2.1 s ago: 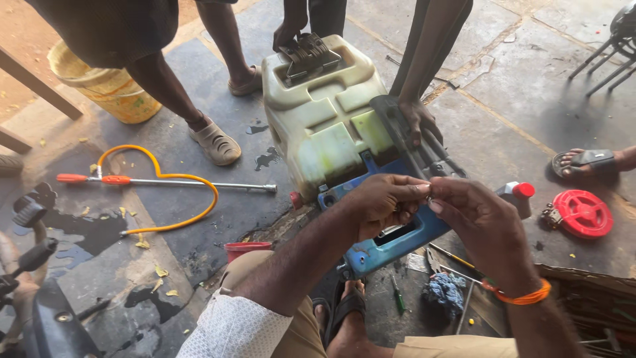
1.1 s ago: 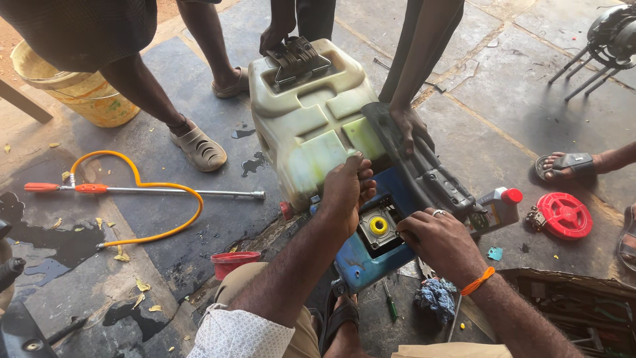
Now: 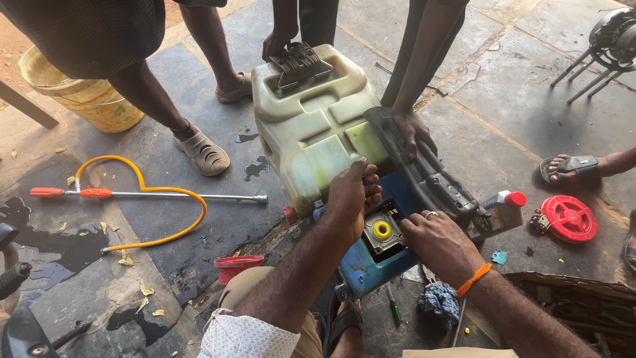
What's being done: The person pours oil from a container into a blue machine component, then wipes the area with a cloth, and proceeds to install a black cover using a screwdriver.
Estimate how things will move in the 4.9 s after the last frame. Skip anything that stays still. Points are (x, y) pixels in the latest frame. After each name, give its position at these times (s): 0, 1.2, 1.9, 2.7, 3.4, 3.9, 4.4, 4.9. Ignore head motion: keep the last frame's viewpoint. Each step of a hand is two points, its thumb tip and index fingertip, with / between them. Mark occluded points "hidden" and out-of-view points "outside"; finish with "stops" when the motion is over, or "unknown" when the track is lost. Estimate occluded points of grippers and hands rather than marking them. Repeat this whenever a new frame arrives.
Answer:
left hand: (361, 160)/(373, 170) (363, 167)/(368, 166) (370, 167)/(381, 170) (392, 174)/(395, 179) (387, 180)/(398, 194) (338, 140)/(347, 155) (342, 142)/(352, 157) (344, 144)/(356, 159)
right hand: (399, 241)/(406, 232) (411, 244)/(404, 230) (405, 245)/(407, 229) (405, 218)/(410, 215) (397, 195)/(398, 183) (366, 222)/(369, 214) (356, 230)/(361, 222) (360, 229)/(368, 224)

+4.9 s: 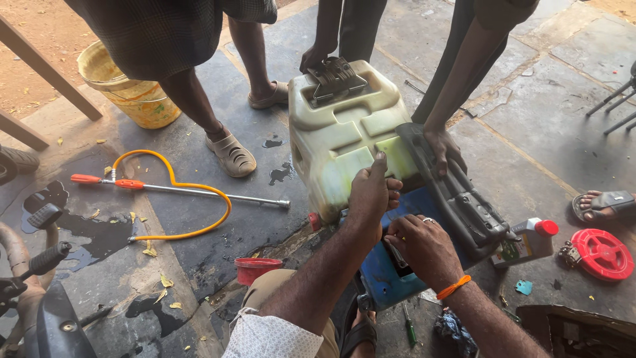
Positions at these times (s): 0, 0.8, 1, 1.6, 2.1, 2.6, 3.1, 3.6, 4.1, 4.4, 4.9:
left hand: (378, 156)/(387, 171) (403, 195)/(413, 182) (404, 183)/(414, 183) (393, 170)/(416, 201) (376, 151)/(385, 166) (385, 154)/(390, 168) (384, 159)/(393, 172) (413, 190)/(422, 190) (406, 186)/(413, 186) (411, 193)/(408, 188) (416, 197)/(415, 192)
right hand: (385, 240)/(394, 235) (389, 235)/(394, 230) (425, 218)/(424, 209) (417, 222)/(418, 212) (402, 266)/(403, 256) (404, 266)/(404, 263) (399, 266)/(403, 252) (398, 263)/(405, 258) (408, 264)/(408, 248) (405, 266)/(407, 255) (426, 218)/(431, 208)

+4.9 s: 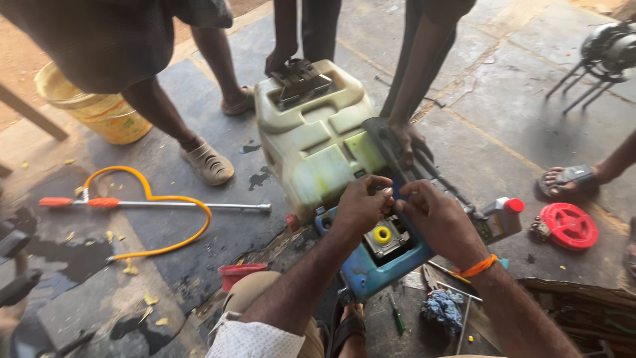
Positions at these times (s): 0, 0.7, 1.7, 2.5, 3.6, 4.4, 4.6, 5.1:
left hand: (391, 190)/(391, 185) (368, 156)/(332, 156) outside (342, 150)/(363, 164) (325, 146)/(362, 159) (328, 141)/(362, 157) stops
right hand: (402, 209)/(406, 199) (388, 215)/(392, 209) (382, 221)/(393, 217) (397, 219)/(400, 218) (389, 216)/(401, 218) (383, 216)/(399, 216) stops

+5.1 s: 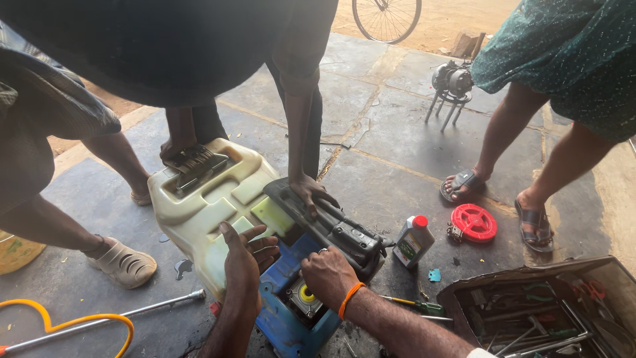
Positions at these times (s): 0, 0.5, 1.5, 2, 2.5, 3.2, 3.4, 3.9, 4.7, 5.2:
blue patterned cloth: hidden hidden (408, 299) (416, 300) (413, 316) (369, 332) (373, 338) (382, 352) outside outside
metal T-handle socket wrench: hidden hidden (431, 325) (431, 325) (431, 325) (431, 325) (431, 325) (421, 321) (450, 306) (366, 288)
left hand: (222, 227)/(267, 230) (223, 224)/(266, 227) (405, 311)/(404, 318) (408, 313)/(423, 312) (411, 309)/(408, 297) (373, 314)/(374, 312) (374, 318)/(374, 318) (367, 323)/(375, 337) (412, 337)/(394, 331) (356, 307)/(352, 278)
right hand: (306, 279)/(314, 273) (298, 277)/(314, 276) (417, 305)/(413, 301) (417, 304)/(412, 296) (398, 309)/(403, 304) (374, 331)/(371, 318) (363, 340)/(363, 327) (411, 308)/(423, 307) (456, 277)/(452, 283) (392, 248)/(382, 243)

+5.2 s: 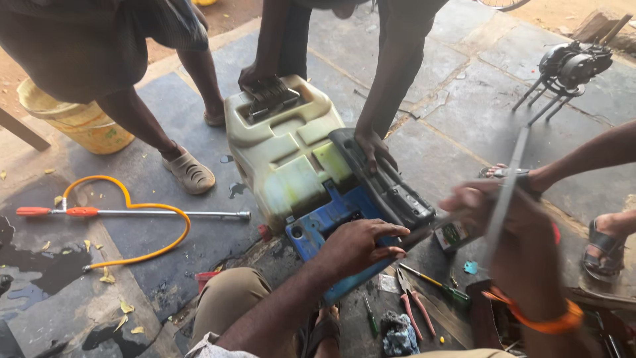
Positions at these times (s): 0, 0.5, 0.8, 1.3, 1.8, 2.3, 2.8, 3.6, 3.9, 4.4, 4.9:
metal T-handle socket wrench: (472, 211) (420, 211) (407, 206) (421, 205) (435, 197) (429, 162) (444, 184) (396, 210) (405, 198) (382, 184) (356, 183)
left hand: (404, 257)/(407, 232) (393, 243)/(390, 238) (384, 242)/(384, 239) (408, 243)/(395, 232) (406, 237)/(401, 217) (411, 236)/(406, 201) (413, 249)/(405, 227) (299, 227)/(313, 240) (302, 226)/(317, 240) stops
right hand: (474, 205)/(462, 199) (427, 201)/(419, 197) (416, 215)/(403, 202) (403, 219)/(406, 196) (409, 218)/(405, 202) (409, 216)/(405, 202) (420, 178)/(427, 134) (414, 155)/(427, 181) (394, 157)/(422, 170) (448, 125)/(407, 178) (407, 127)/(376, 172)

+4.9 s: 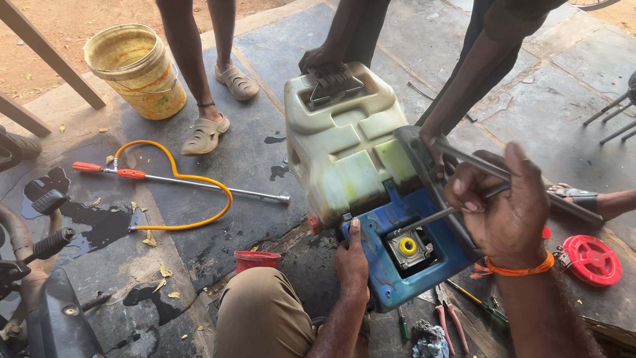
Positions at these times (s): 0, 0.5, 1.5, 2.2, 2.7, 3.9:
metal T-handle socket wrench: (467, 205) (440, 218) (411, 196) (449, 214) (417, 187) (429, 227)
left hand: (354, 223)/(360, 237) (353, 226)/(363, 237) (356, 223)/(357, 251) (352, 217)/(353, 238) (351, 214)/(355, 239) (353, 224)/(358, 247)
right hand: (522, 146)/(473, 190) (428, 233)/(426, 228) (428, 191)/(423, 177) (399, 195)/(374, 208) (436, 210)/(411, 191) (458, 233)/(436, 210)

